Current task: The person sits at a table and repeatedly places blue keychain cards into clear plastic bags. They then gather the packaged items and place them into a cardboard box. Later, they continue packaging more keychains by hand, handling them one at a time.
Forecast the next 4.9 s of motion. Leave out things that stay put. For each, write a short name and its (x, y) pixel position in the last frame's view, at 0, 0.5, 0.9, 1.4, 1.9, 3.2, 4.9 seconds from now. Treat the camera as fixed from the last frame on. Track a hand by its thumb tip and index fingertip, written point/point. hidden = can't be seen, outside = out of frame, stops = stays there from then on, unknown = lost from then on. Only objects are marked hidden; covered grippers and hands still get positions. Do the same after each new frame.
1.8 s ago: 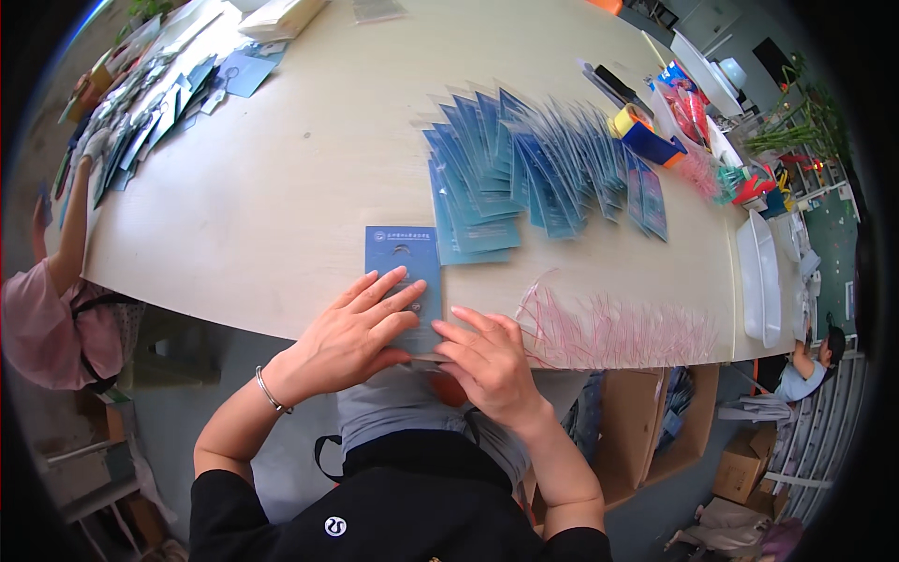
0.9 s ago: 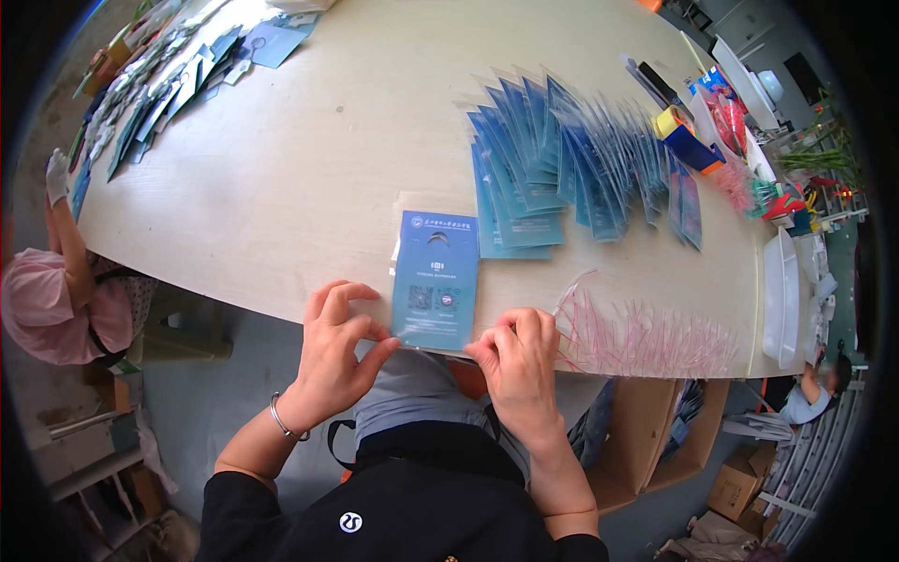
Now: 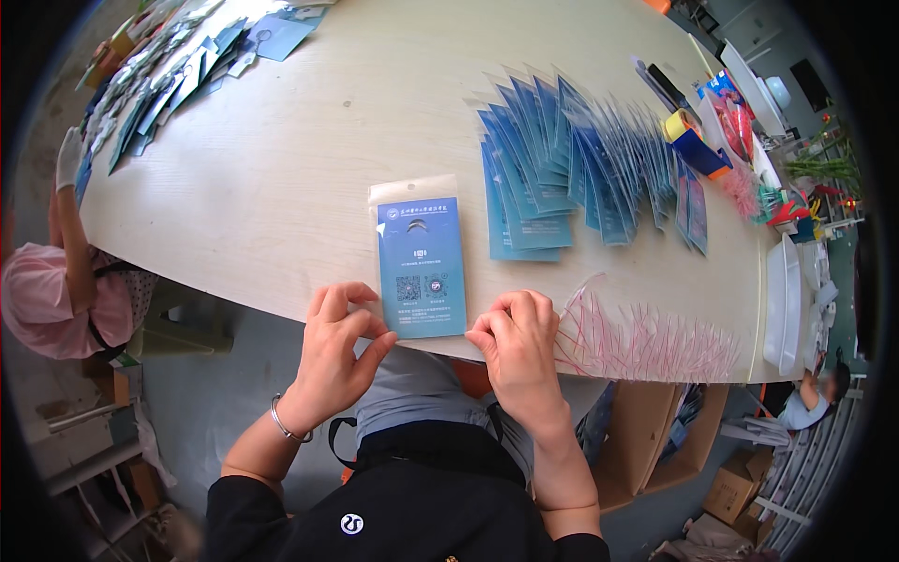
blue card in a clear bag: (420, 263) (423, 264) (427, 265) (428, 265) (426, 265) (426, 250) (438, 266)
left hand: (385, 339)/(376, 336) (383, 333)/(374, 332) (383, 333)/(374, 332) (383, 333)/(374, 332) (384, 335)/(374, 332) (400, 354)/(410, 303) (406, 351)/(460, 330)
right hand: (468, 335)/(480, 329) (462, 332)/(477, 325) (461, 348)/(478, 334) (460, 349)/(485, 332) (461, 342)/(474, 332) (446, 347)/(457, 306) (504, 312)/(511, 310)

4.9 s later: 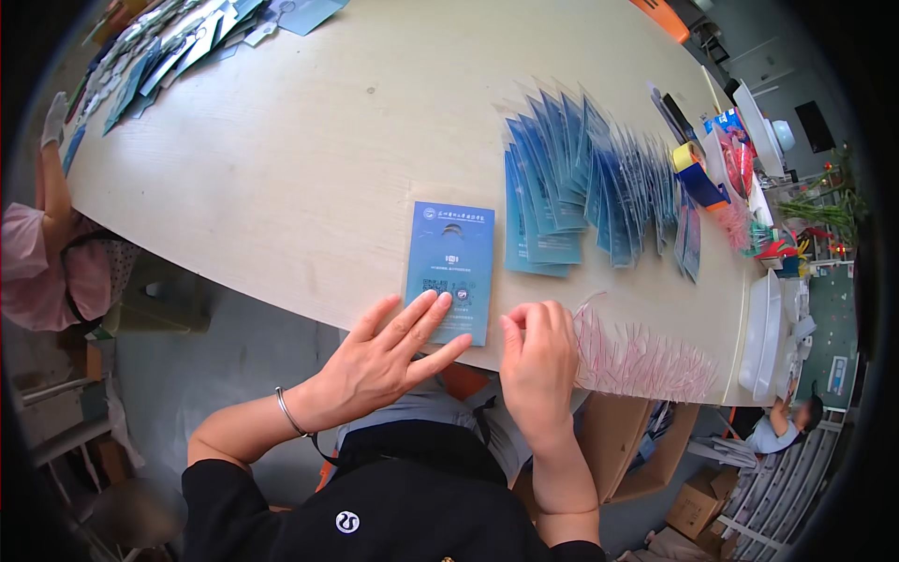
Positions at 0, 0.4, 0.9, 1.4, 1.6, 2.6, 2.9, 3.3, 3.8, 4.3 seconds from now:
blue card in a clear bag: (449, 270) (449, 267) (452, 271) (455, 274) (455, 275) (458, 288) (462, 287) (459, 282) (460, 281) (454, 272)
left hand: (406, 353)/(464, 335) (417, 355)/(461, 322) (370, 299)/(381, 215) (439, 364)/(474, 281) (441, 364)/(475, 286) (418, 362)/(486, 301) (411, 356)/(451, 332) (400, 355)/(395, 338) (397, 341)/(392, 337) (421, 358)/(461, 333)
right hand: (508, 321)/(516, 320) (480, 363)/(495, 331) (513, 342)/(523, 325) (482, 334)/(493, 336) (471, 360)/(480, 357) (478, 377)/(501, 339) (487, 368)/(487, 357) (476, 363)/(489, 359) (480, 356)/(493, 359) (484, 348)/(493, 346)

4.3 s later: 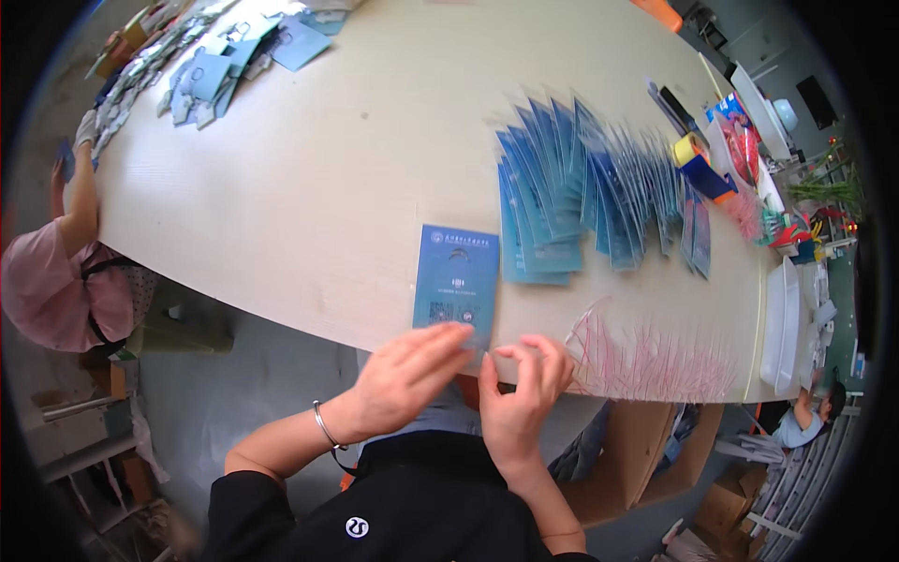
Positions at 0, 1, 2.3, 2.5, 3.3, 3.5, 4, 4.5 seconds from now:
blue card in a clear bag: (457, 285) (471, 164) hidden hidden hidden hidden hidden hidden
bunch of bagged blue cards: (596, 190) (573, 176) (716, 420) (639, 461) (526, 450) (525, 449) (527, 454) (530, 458)
left hand: (430, 369)/(466, 343) (494, 154)/(458, 153) (747, 431)/(737, 407) (668, 466)/(653, 458) (567, 405)/(573, 388) (581, 427)/(585, 414) (509, 437)/(521, 445) (510, 434)/(521, 444)
right hand: (492, 357)/(500, 355) (636, 159)/(654, 159) (743, 457)/(744, 442) (662, 481)/(655, 475) (523, 474)/(519, 482) (510, 472)/(504, 482) (531, 463)/(547, 468) (534, 463)/(539, 478)

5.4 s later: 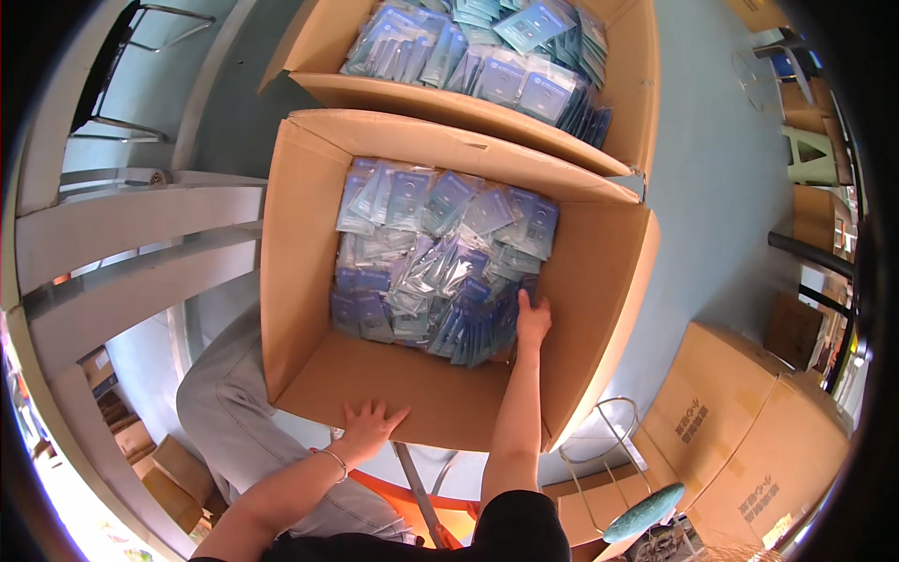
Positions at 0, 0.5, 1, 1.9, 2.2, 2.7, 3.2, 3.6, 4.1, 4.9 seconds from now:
bunch of bagged blue cards: (480, 323) (478, 318) (481, 320) (488, 319) (486, 316) (484, 305) (462, 304) (480, 304) (473, 292) hidden
left hand: (383, 428)/(406, 409) (383, 429)/(408, 410) (385, 432)/(406, 413) (386, 432)/(408, 415) (385, 431)/(408, 415) (386, 429)/(408, 414) (384, 431)/(406, 415) (387, 432)/(408, 414) (389, 429)/(410, 412) (341, 467)/(339, 454)
right hand: (518, 297)/(546, 301) (473, 343)/(495, 307) (472, 329)/(497, 307) (444, 337)/(444, 313) (447, 329)/(474, 315) (452, 326)/(484, 321) (423, 342)/(426, 310) (442, 355)/(441, 326) (479, 306)/(500, 283) (336, 270)/(336, 281)

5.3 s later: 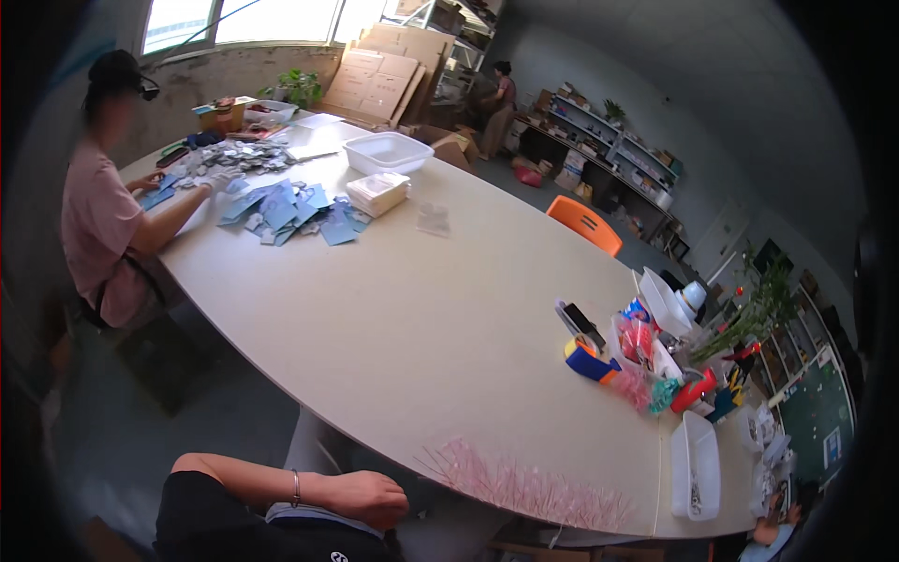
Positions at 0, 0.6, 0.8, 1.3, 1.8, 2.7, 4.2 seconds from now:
pile of blue keychain cards: (292, 212) (292, 212) (289, 218) (293, 235) (328, 284) (361, 270) (469, 324)
left hand: (395, 514)/(397, 507) (272, 217)/(265, 201) (262, 198)/(260, 183) (279, 215)/(275, 205) (321, 263)/(302, 251) (317, 216)/(320, 205) (433, 223)/(417, 219)
right hand: outside (356, 249)/(374, 233) (330, 217)/(346, 204) (306, 227)/(322, 214) (349, 275)/(342, 256) (327, 367)/(329, 326) (514, 418)/(516, 391)

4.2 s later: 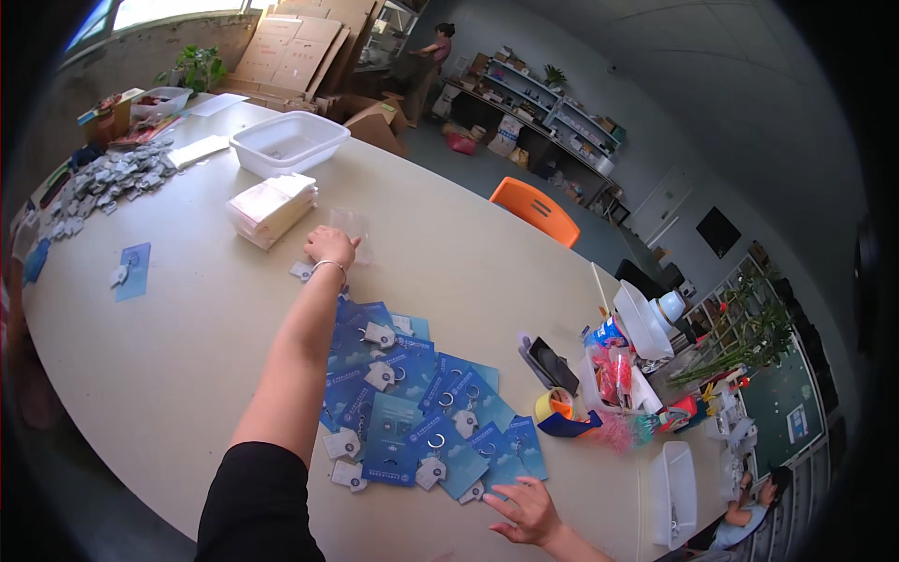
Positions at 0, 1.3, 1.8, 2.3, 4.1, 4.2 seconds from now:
pile of blue keychain cards: (414, 407) (414, 407) (400, 396) (364, 374) (361, 360) (361, 360)
small stack of clear plastic bags: (350, 236) (267, 494) (268, 516) stops
blue card with white keychain: (499, 464) (499, 464) hidden hidden (421, 455) (420, 455)
left hand: (349, 240)/(326, 235) (221, 477)/(231, 441) (389, 474)/(410, 435) (338, 417)/(337, 377) (258, 467)/(276, 445) (258, 473)/(289, 449)
right hand: (485, 526)/(484, 499) (439, 558)/(439, 548) (448, 437)/(472, 410) (410, 402)/(439, 375) (439, 468)/(447, 450) (440, 469)/(448, 451)

